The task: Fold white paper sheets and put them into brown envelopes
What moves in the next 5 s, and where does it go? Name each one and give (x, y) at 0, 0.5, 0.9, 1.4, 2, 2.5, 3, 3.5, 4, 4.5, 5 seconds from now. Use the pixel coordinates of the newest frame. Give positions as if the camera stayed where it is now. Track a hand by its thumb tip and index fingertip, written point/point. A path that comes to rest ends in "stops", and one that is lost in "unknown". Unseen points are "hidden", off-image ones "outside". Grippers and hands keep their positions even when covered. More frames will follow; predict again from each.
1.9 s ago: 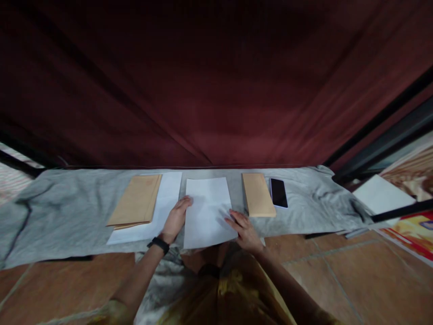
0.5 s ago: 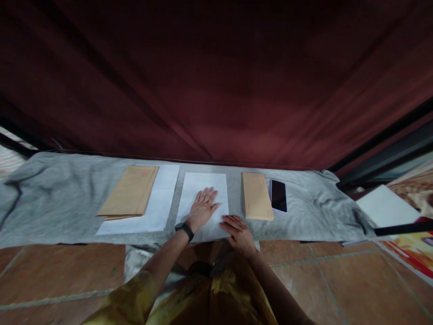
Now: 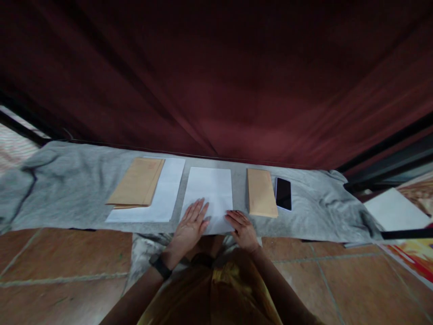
left hand: (208, 222)/(209, 205) (201, 227)/(214, 215) (198, 230)/(211, 218) (189, 236)/(204, 226) (191, 228)/(195, 225) (190, 213)/(189, 217) (189, 209)/(188, 213) (190, 202)/(188, 206) (189, 204)/(188, 208) (191, 198)/(189, 204) (192, 204)/(188, 212)
right hand: (234, 231)/(224, 218) (236, 228)/(227, 215) (236, 227)/(225, 219) (238, 231)/(227, 224) (238, 226)/(231, 223) (239, 216)/(238, 220) (237, 208)/(235, 212) (234, 199)/(233, 203) (235, 207)/(233, 211) (235, 206)/(235, 208) (235, 203)/(233, 205)

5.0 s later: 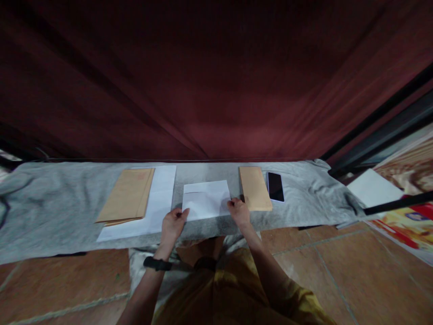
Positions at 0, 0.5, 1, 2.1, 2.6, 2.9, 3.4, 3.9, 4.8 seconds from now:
left hand: (188, 210)/(185, 218) (187, 206)/(186, 213) (187, 203)/(186, 210) (186, 206)/(185, 210) (186, 206)/(185, 210) (187, 207)/(186, 210) (187, 207)/(186, 210) (192, 205)/(189, 198) (202, 209)/(198, 197)
right hand: (230, 203)/(229, 205) (231, 204)/(229, 209) (230, 204)/(228, 205) (231, 205)/(233, 204) (231, 204)/(233, 201) (232, 205)/(233, 202) (207, 208)/(208, 197) (210, 209)/(213, 197) (212, 208)/(213, 197)

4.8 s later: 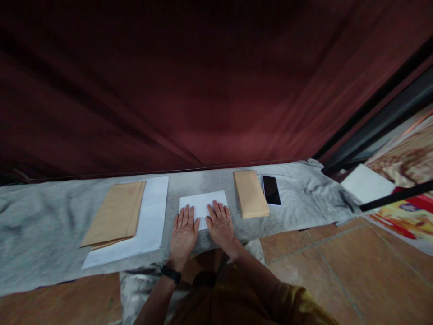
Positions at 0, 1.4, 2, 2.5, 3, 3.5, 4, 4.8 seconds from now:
left hand: (197, 221)/(193, 208) (199, 226)/(195, 213) (191, 225)/(191, 213) (209, 244)/(208, 227) (199, 239)/(206, 225) (194, 244)/(204, 227) stops
right hand: (207, 219)/(208, 207) (211, 195)/(212, 188) (218, 197)/(217, 198) unknown

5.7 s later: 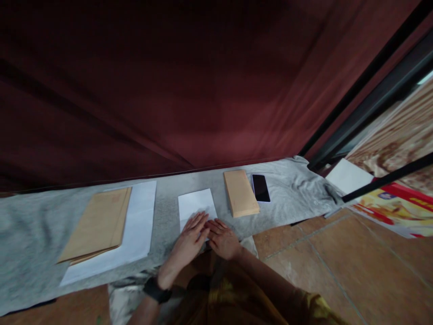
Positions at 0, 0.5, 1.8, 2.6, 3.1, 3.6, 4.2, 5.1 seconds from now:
white paper sheet: (197, 214) (197, 216) (198, 210) (196, 208) (196, 207) stops
left hand: (204, 232)/(208, 217) (193, 247)/(192, 228) (184, 222)/(182, 231) (182, 219)/(181, 228) (182, 219)/(180, 228) (183, 218)/(180, 228) stops
right hand: (208, 242)/(201, 232) (208, 243)/(201, 231) (216, 214)/(218, 216) (214, 208)/(217, 210) (213, 205)/(216, 208) (212, 203)/(215, 205) (214, 208)/(214, 211) (212, 204)/(216, 208)

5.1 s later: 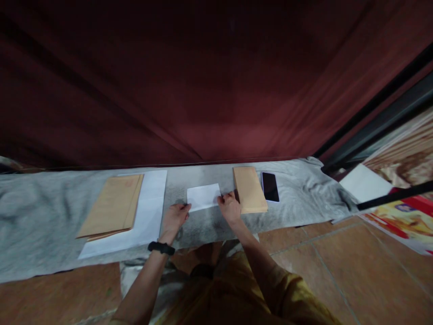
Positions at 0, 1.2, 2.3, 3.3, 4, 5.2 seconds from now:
left hand: (191, 205)/(188, 215) (191, 213)/(188, 223) (193, 213)/(191, 211) (201, 219)/(202, 205) stops
right hand: (221, 198)/(223, 202) (220, 205)/(223, 205) (207, 214)/(212, 201) (211, 209)/(215, 196) (214, 209)/(221, 195) (206, 216)/(207, 203)

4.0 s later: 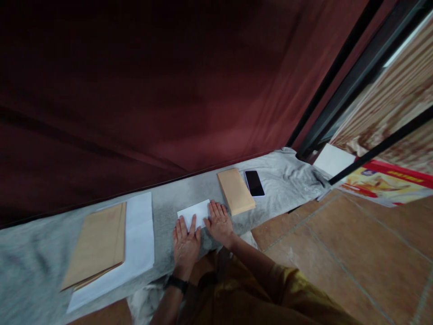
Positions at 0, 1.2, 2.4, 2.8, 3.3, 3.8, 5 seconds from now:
white paper sheet: (196, 216) (195, 216) (196, 218) (196, 217) (194, 218) (183, 204) (195, 225)
left hand: (197, 231)/(194, 217) (195, 233)/(193, 218) (198, 234)/(195, 223) (196, 231)/(197, 221) (201, 228)/(201, 214) (176, 209)/(183, 212) (183, 240)/(182, 231)
right hand: (205, 219)/(210, 204) (199, 228)/(198, 215) (210, 222)/(210, 209) (212, 215)/(209, 211) (209, 211)/(207, 209) unknown

